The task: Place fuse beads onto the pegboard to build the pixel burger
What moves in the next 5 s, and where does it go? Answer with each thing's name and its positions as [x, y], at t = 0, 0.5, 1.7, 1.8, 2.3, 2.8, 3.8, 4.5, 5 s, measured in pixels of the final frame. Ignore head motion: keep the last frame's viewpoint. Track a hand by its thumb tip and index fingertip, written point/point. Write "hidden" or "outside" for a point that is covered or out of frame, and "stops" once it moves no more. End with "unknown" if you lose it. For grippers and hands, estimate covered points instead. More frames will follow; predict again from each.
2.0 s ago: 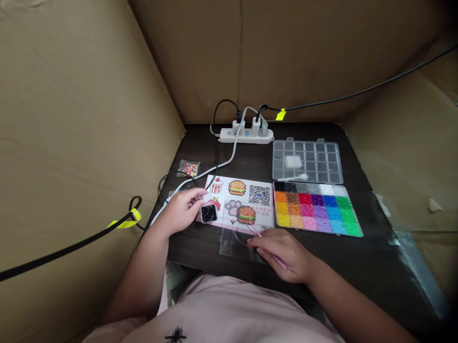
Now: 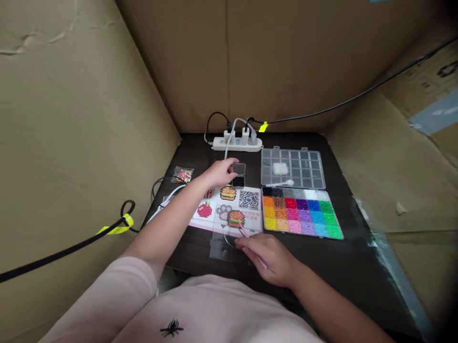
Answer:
pink tweezers: [253, 248] [252, 249] [249, 251] [249, 249] [253, 247] [283, 249] [259, 248] stops
left hand: [235, 175]/[240, 164] [221, 197]/[226, 187] [209, 239]/[215, 227] [209, 238]/[215, 227] [210, 238]/[215, 227] [211, 238]/[213, 221] [219, 244]/[212, 215] [218, 244]/[213, 217] unknown
right hand: [245, 250]/[235, 246] [246, 251]/[235, 248] [250, 257]/[236, 253] [252, 256]/[236, 254] [252, 258]/[238, 254] [264, 252]/[266, 239] [255, 254]/[243, 239] stops

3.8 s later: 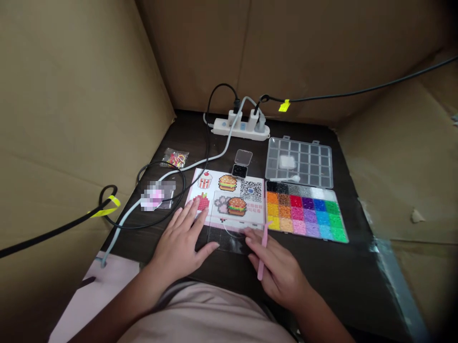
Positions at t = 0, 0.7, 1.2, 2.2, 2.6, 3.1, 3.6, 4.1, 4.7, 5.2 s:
small clear box of black beads: [241, 166] [241, 166] [241, 166] [241, 166] [241, 166] [241, 165] [240, 161] [247, 158] stops
clear pegboard with bead burger: [235, 221] [234, 223] [234, 222] [234, 222] [235, 224] [241, 229] [241, 229] [241, 229] [242, 231] [240, 243]
pink tweezers: [263, 251] [259, 249] [259, 248] [260, 248] [260, 248] [259, 251] [258, 251] [255, 252] [288, 264] [284, 283]
right hand: [256, 255]/[246, 240] [255, 254]/[241, 239] [256, 254]/[242, 239] [256, 253]/[241, 238] [255, 253]/[242, 237] [258, 256]/[242, 244] [262, 260]/[243, 246] [251, 259]/[241, 245] [266, 266]/[269, 253] [261, 283]/[266, 268]

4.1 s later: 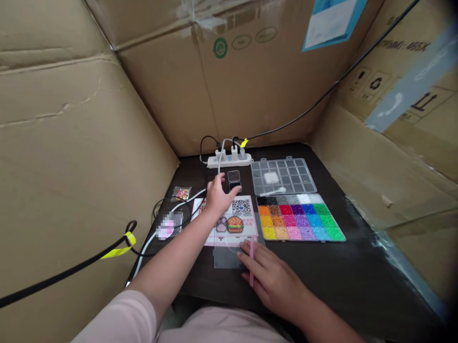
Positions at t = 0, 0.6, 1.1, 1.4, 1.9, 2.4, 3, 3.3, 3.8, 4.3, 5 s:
clear pegboard with bead burger: [237, 241] [237, 242] [236, 251] [237, 261] [245, 268] [247, 268] stops
bead pattern booklet: [224, 220] [224, 220] [224, 220] [224, 220] [224, 224] [215, 226] [209, 259] [209, 265] [194, 276] [178, 291] [251, 225]
pink tweezers: [252, 261] [281, 267] [278, 284] [284, 295] [292, 305] [287, 304] [287, 304] [287, 304] [286, 303] [286, 301] [319, 235]
left hand: [237, 188]/[225, 174] [224, 238]/[220, 226] [221, 260]/[218, 247] [216, 269]/[215, 258] [211, 261]/[209, 242] [209, 286]/[202, 248] [182, 290]/[187, 275] [169, 299]/[185, 292] [149, 310]/[165, 298] outside/[115, 319] [208, 236]/[209, 228]
right hand: [249, 269]/[238, 256] [264, 274]/[262, 259] [262, 291]/[258, 271] [267, 302]/[262, 282] [271, 310]/[268, 295] [266, 311]/[266, 296] [265, 312]/[268, 297] [265, 313]/[267, 296] [264, 309]/[267, 296] [264, 309]/[267, 293] [309, 234]/[309, 211]

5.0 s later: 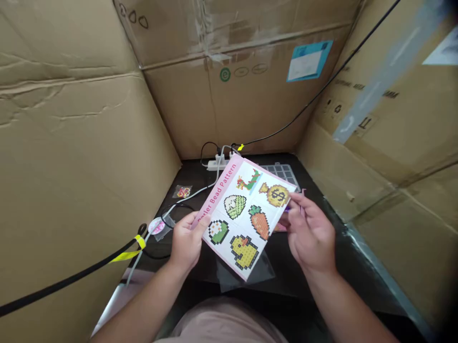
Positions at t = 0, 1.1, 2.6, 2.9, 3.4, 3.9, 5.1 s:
clear pegboard with bead burger: [245, 267] [245, 267] [245, 267] [245, 267] [245, 267] [243, 256] [238, 266]
bead pattern booklet: [245, 215] [247, 196] [217, 208] [217, 208] [217, 207] [218, 209] [219, 212]
pink tweezers: [295, 212] [295, 194] [249, 207] [251, 207] [267, 219] [264, 261] [267, 279]
left hand: [210, 216]/[211, 213] [200, 180]/[203, 181] [213, 227]/[213, 216] [210, 228]/[215, 224] [211, 224]/[216, 224] [213, 225]/[217, 225] [209, 258]/[198, 284]
right hand: [287, 210]/[288, 195] [274, 191]/[285, 190] [236, 207]/[238, 208] [236, 208]/[239, 208] [252, 225]/[251, 212] [254, 282]/[248, 258] [259, 298]/[252, 289]

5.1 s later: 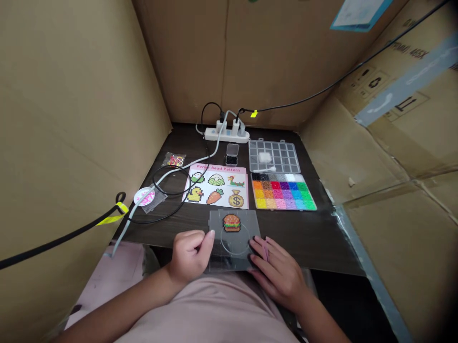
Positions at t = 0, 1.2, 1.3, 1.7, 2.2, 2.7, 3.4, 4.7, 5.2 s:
clear pegboard with bead burger: [235, 239] [236, 240] [236, 240] [235, 241] [236, 232] [230, 213] [228, 214] hidden [231, 215]
pink tweezers: [266, 252] [266, 256] [268, 263] [270, 270] [273, 255] [259, 228] [255, 226] hidden [257, 223]
left hand: [212, 235]/[200, 261] [221, 262]/[215, 280] [220, 262]/[214, 280] [217, 265]/[211, 283] [219, 255]/[213, 271] [219, 229]/[212, 240] [215, 225]/[202, 241] [222, 194]/[219, 187] [222, 194]/[219, 189]
right hand: [255, 268]/[250, 261] [253, 270]/[251, 265] [253, 270]/[252, 268] [253, 273]/[253, 272] [256, 262]/[255, 261] [251, 239]/[246, 237] [251, 239]/[244, 237] unknown

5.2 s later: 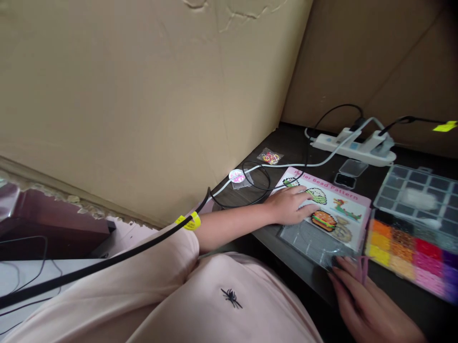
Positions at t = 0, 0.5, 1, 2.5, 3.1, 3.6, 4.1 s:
pink tweezers: [364, 270] [360, 268] [353, 267] [340, 266] [343, 267] [378, 287] [378, 254]
left hand: [319, 209]/[313, 201] [327, 205]/[317, 193] [327, 191]/[325, 185] [320, 192]/[307, 197] [319, 193]/[311, 197] [321, 194]/[314, 198] [325, 178]/[321, 187]
right hand: [334, 283]/[331, 269] [333, 285]/[331, 270] [345, 281]/[331, 265] [354, 289]/[324, 265] [352, 287]/[324, 265] [346, 291]/[344, 266] [365, 257]/[352, 241]

